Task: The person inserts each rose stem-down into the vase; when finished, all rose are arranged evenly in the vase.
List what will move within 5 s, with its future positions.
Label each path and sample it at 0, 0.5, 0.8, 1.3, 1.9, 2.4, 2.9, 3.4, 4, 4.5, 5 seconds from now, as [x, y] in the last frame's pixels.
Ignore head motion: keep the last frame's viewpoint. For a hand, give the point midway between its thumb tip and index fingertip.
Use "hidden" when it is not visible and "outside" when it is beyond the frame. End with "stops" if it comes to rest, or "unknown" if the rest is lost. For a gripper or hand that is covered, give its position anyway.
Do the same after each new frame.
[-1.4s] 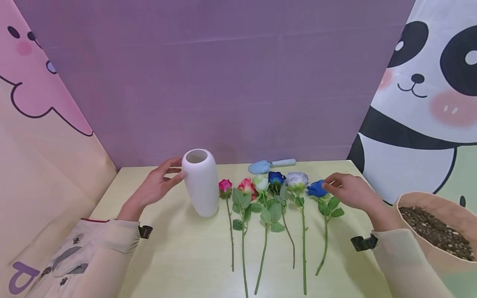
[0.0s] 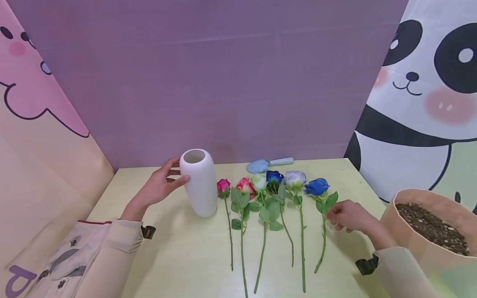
bright blue rose: [323, 209] [323, 209] [323, 210] [322, 214] [322, 211] [321, 204] [319, 196] [317, 186] [311, 177] [310, 169] [302, 159]
right hand: [333, 216] [332, 223] [332, 225] [335, 226] [334, 221] [328, 210] [325, 196] [322, 188] [317, 180] [313, 171] [304, 162]

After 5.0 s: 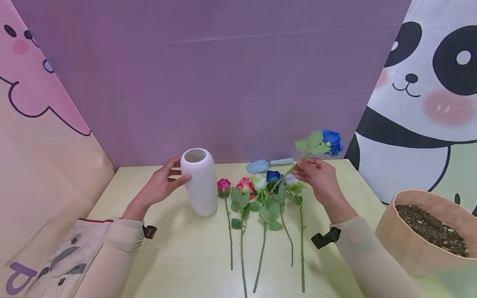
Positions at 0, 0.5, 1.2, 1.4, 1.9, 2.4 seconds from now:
bright blue rose: [302, 160] [296, 152] [276, 141] [273, 138] [269, 132] [265, 127]
right hand: [304, 162] [297, 154] [281, 143] [279, 141] [274, 135] [268, 131]

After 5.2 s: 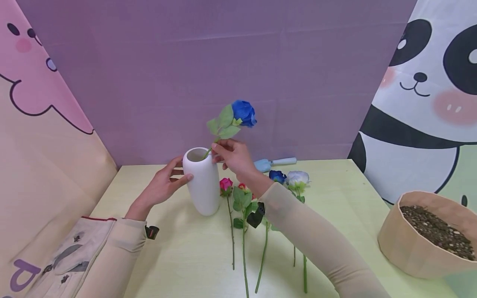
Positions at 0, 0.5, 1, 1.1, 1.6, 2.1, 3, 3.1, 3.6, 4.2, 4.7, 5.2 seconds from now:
bright blue rose: [221, 135] [218, 138] [208, 149] stops
right hand: [223, 146] [219, 151] [223, 155] [224, 155] [237, 156] [253, 159] [283, 169] [286, 172] [297, 179] [307, 193] [313, 205] [313, 214]

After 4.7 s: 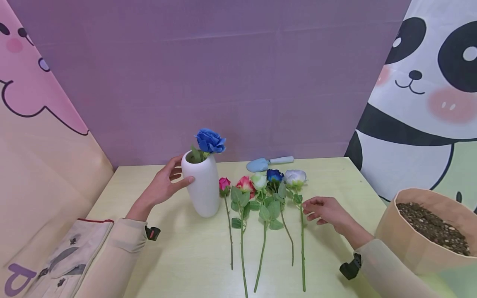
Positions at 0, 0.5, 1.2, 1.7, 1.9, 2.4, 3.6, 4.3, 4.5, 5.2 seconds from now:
pale lavender-white rose: [302, 215] [302, 215] [301, 215] [302, 215] [304, 213] [306, 204] [294, 175] [290, 158] [289, 153] [281, 140]
right hand: [310, 204] [311, 213] [308, 214] [308, 210] [309, 209] [311, 200] [302, 173] [297, 157] [296, 152] [288, 141]

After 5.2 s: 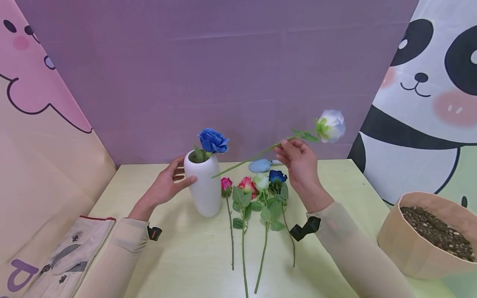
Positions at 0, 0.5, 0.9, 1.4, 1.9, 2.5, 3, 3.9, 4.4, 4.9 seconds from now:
pale lavender-white rose: [285, 142] [284, 132] [285, 127] [268, 128] [257, 129] [246, 123] [243, 120] [232, 123] [231, 122] [227, 124]
right hand: [291, 142] [291, 134] [286, 130] [270, 133] [258, 132] [248, 130] [246, 128] [230, 136] stops

